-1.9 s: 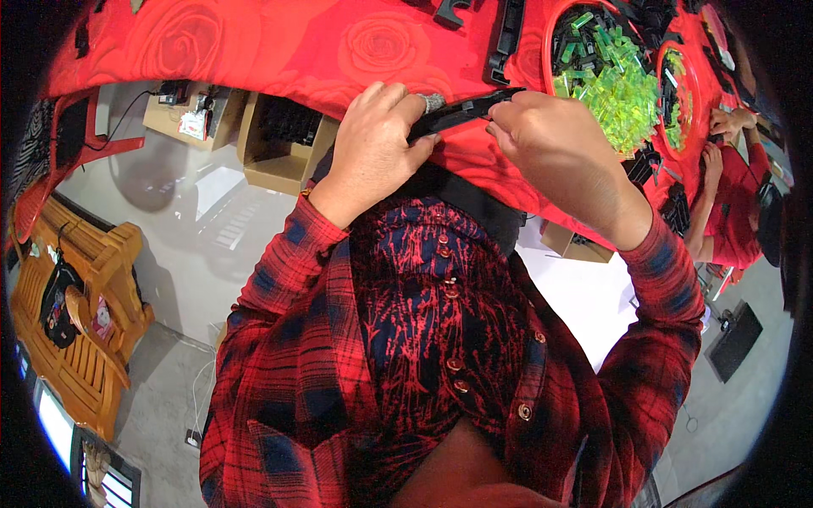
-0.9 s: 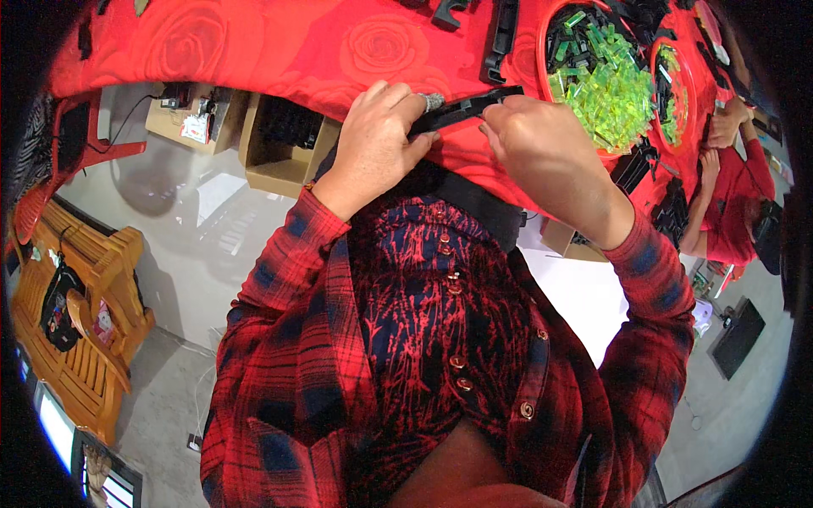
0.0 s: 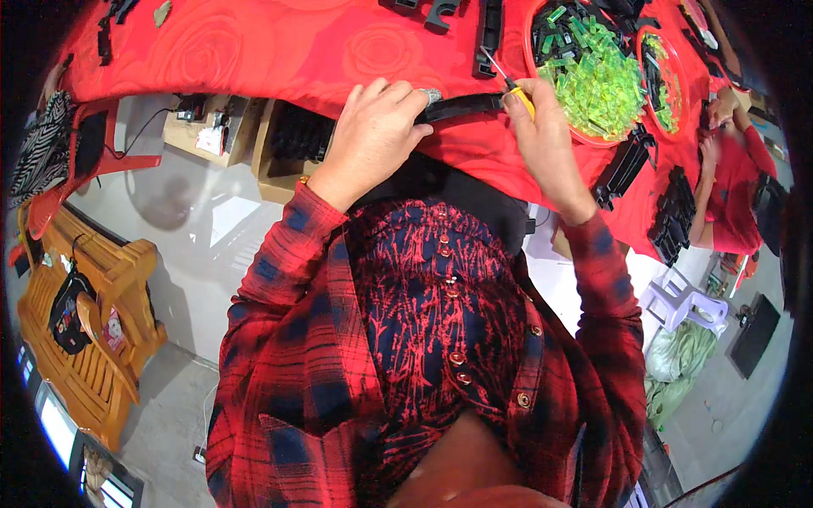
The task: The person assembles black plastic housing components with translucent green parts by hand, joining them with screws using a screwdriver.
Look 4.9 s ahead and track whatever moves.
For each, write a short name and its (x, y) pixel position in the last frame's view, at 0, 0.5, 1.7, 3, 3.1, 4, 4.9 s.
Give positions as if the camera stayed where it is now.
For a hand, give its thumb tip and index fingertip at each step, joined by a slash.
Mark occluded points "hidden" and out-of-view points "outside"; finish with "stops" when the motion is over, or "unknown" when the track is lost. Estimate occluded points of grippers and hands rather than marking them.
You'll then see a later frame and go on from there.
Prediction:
long black plastic housing: (447, 108) (431, 97) (413, 117) (414, 120) (415, 120) (419, 127) (409, 113)
yellow-handled screwdriver: (518, 95) (513, 102) (488, 107) (439, 103) (436, 104) hidden (625, 148)
left hand: (424, 129)/(427, 99) (422, 154)/(414, 141) (384, 169)/(379, 161) (387, 145)/(388, 150) (388, 144)/(388, 151) (400, 148)/(392, 148) (377, 152)/(376, 151)
right hand: (502, 103)/(511, 92) (503, 111)/(516, 93) (493, 117)/(495, 103) (452, 93)/(469, 99) (456, 100)/(470, 105) (448, 110)/(456, 107) (628, 160)/(625, 148)

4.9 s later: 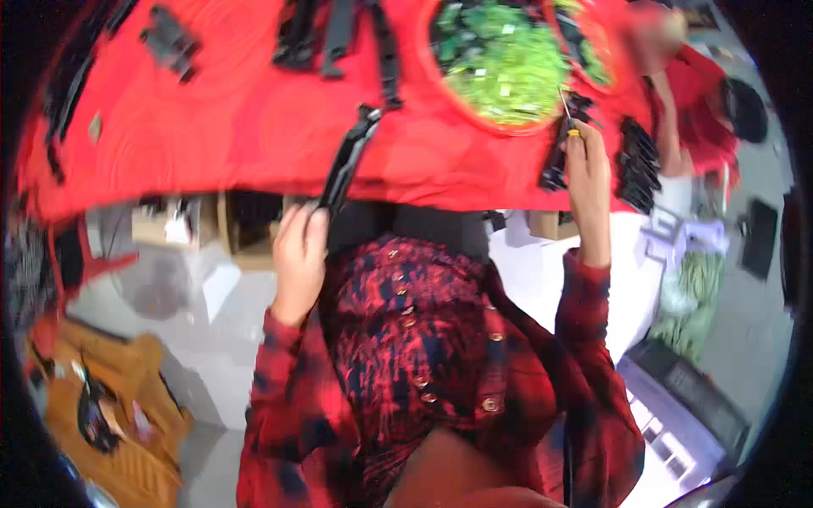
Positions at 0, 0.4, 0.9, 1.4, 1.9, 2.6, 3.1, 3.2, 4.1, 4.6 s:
long black plastic housing: (346, 165) (395, 166) (418, 166) (421, 173) (434, 181) (436, 188) (431, 185) (433, 184) (395, 174) (387, 175)
yellow-handled screwdriver: (572, 130) (612, 133) (605, 116) (595, 146) (606, 154) (583, 166) (582, 133) (590, 136) (552, 138) (420, 149)
left hand: (326, 212)/(326, 209) (360, 210)/(348, 221) (384, 208)/(365, 221) (385, 214)/(367, 227) (396, 218)/(377, 229) (397, 225)/(387, 230) (394, 226)/(385, 232) (395, 226)/(387, 229) (372, 203)/(360, 214) (372, 188)/(367, 204)
right hand: (577, 140)/(572, 129) (614, 136)/(618, 131) (611, 127)/(610, 112) (596, 154)/(601, 147) (607, 162)/(612, 154) (580, 170)/(588, 165) (582, 134)/(590, 136) (586, 138)/(595, 139) (557, 139)/(559, 121) (412, 159)/(418, 141)

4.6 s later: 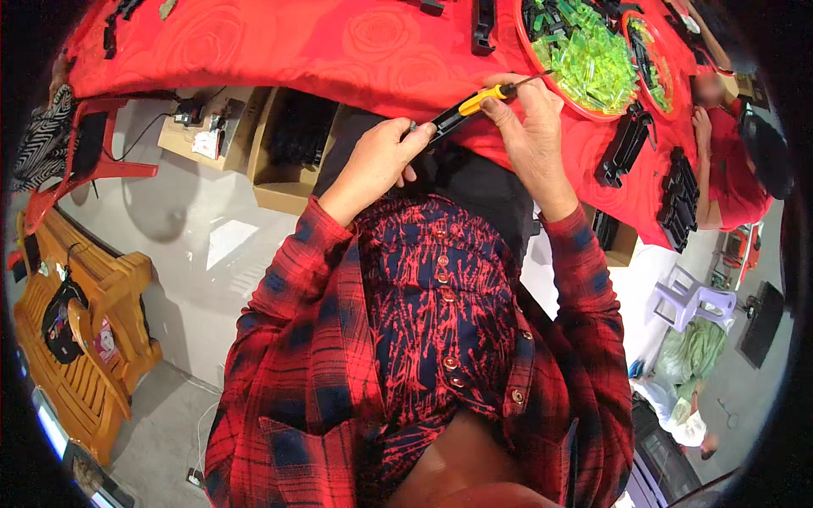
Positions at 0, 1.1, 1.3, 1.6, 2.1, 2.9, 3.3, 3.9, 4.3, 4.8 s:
yellow-handled screwdriver: (493, 94) (462, 107) (467, 101) (508, 91) (504, 96) (508, 104) (511, 105) (513, 92) stops
left hand: (430, 129)/(417, 151) (434, 119)/(426, 126) (435, 117)/(425, 132) (438, 122)/(417, 141) (438, 125)/(415, 144) (440, 126)/(415, 143) (439, 127)/(415, 142) (441, 114)/(415, 133) stops
right hand: (483, 102)/(493, 86) (460, 116)/(457, 105) (468, 110)/(466, 100) (502, 96)/(512, 91) (498, 101)/(501, 97) (502, 110)/(504, 106) (504, 110)/(506, 104) (506, 98)/(507, 91) (500, 102)/(503, 96) (504, 98)/(516, 100)

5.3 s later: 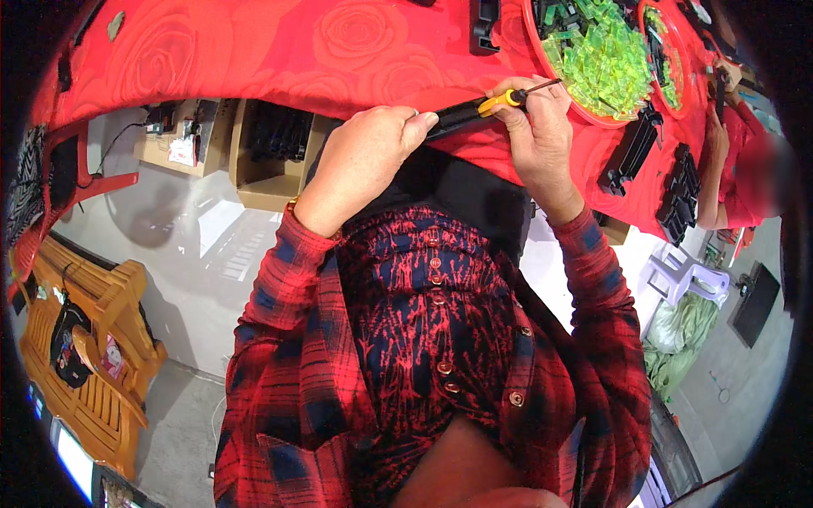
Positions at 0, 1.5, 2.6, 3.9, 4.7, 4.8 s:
long black plastic housing: (457, 116) (448, 134) (430, 78) (401, 41) (457, 81) (455, 81)
yellow-handled screwdriver: (506, 99) (495, 113) (568, 146) outside stops
left hand: (435, 120)/(401, 139) (438, 120)/(422, 149) (367, 100)/(382, 130) (343, 77)/(370, 105) (401, 92)/(390, 89) (403, 91)/(393, 87)
right hand: (498, 105)/(501, 101) (477, 121)/(487, 116) (572, 155)/(579, 136) outside (588, 54)/(575, 31) (593, 49)/(584, 32)

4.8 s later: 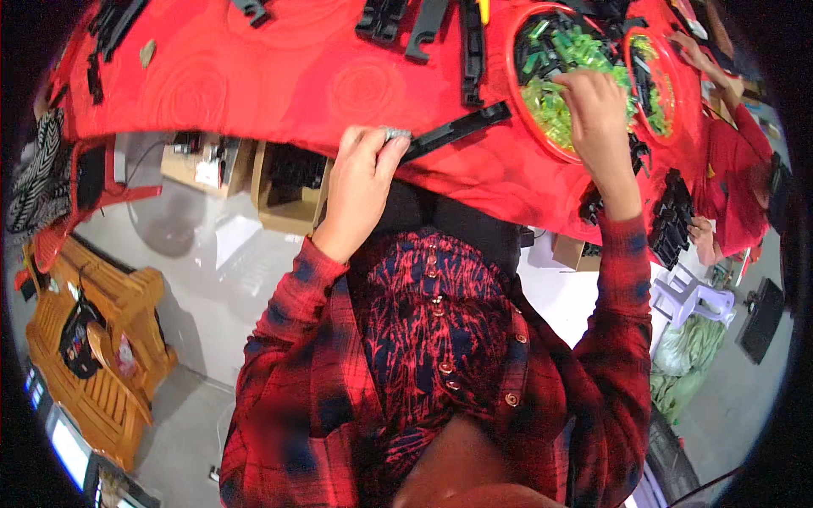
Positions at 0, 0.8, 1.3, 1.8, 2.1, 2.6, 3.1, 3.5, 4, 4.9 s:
long black plastic housing: (445, 135) (428, 140) (430, 139) (430, 140) (431, 140) (431, 142) (430, 142) (437, 163) (442, 142) (431, 193)
small translucent green part: hidden (455, 128) (456, 128) (457, 129) (456, 129) (456, 129) (457, 130) (468, 119) (481, 123) (451, 170)
right hand: (568, 95)/(558, 80) (467, 128)/(464, 118) (469, 125)/(465, 119) (473, 126)/(465, 121) (475, 127)/(464, 122) (475, 128)/(462, 123) (472, 128)/(461, 127) (477, 115)/(478, 107) (488, 124)/(499, 119) (473, 170)/(458, 161)

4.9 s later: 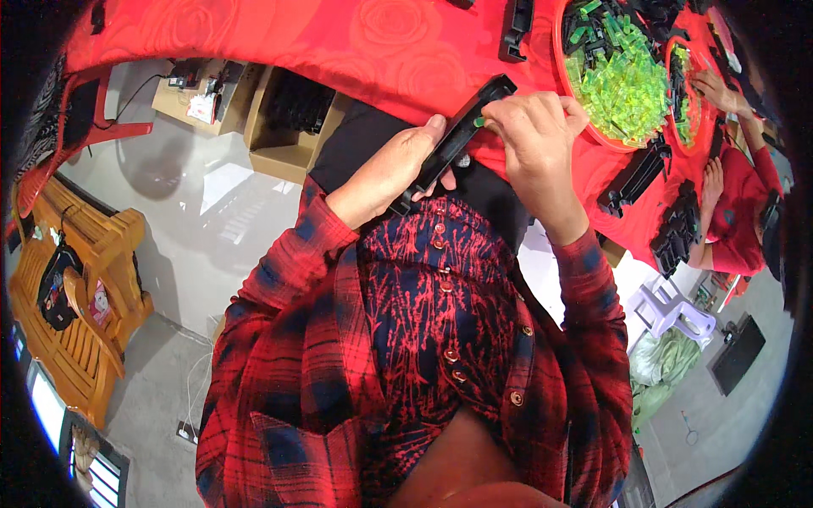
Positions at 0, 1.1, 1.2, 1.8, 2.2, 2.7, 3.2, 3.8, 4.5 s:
left hand: (445, 117)/(458, 162) (438, 110)/(444, 154) (439, 110)/(445, 154) (441, 106)/(444, 157) (441, 106)/(443, 159) (440, 107)/(443, 154) stops
right hand: (503, 127)/(491, 113) (492, 128)/(473, 113) (492, 129)/(473, 114) (493, 121)/(475, 108) (489, 128)/(476, 113) (485, 133)/(470, 116) (486, 132)/(466, 114) (488, 127)/(476, 108) (489, 130)/(473, 110)

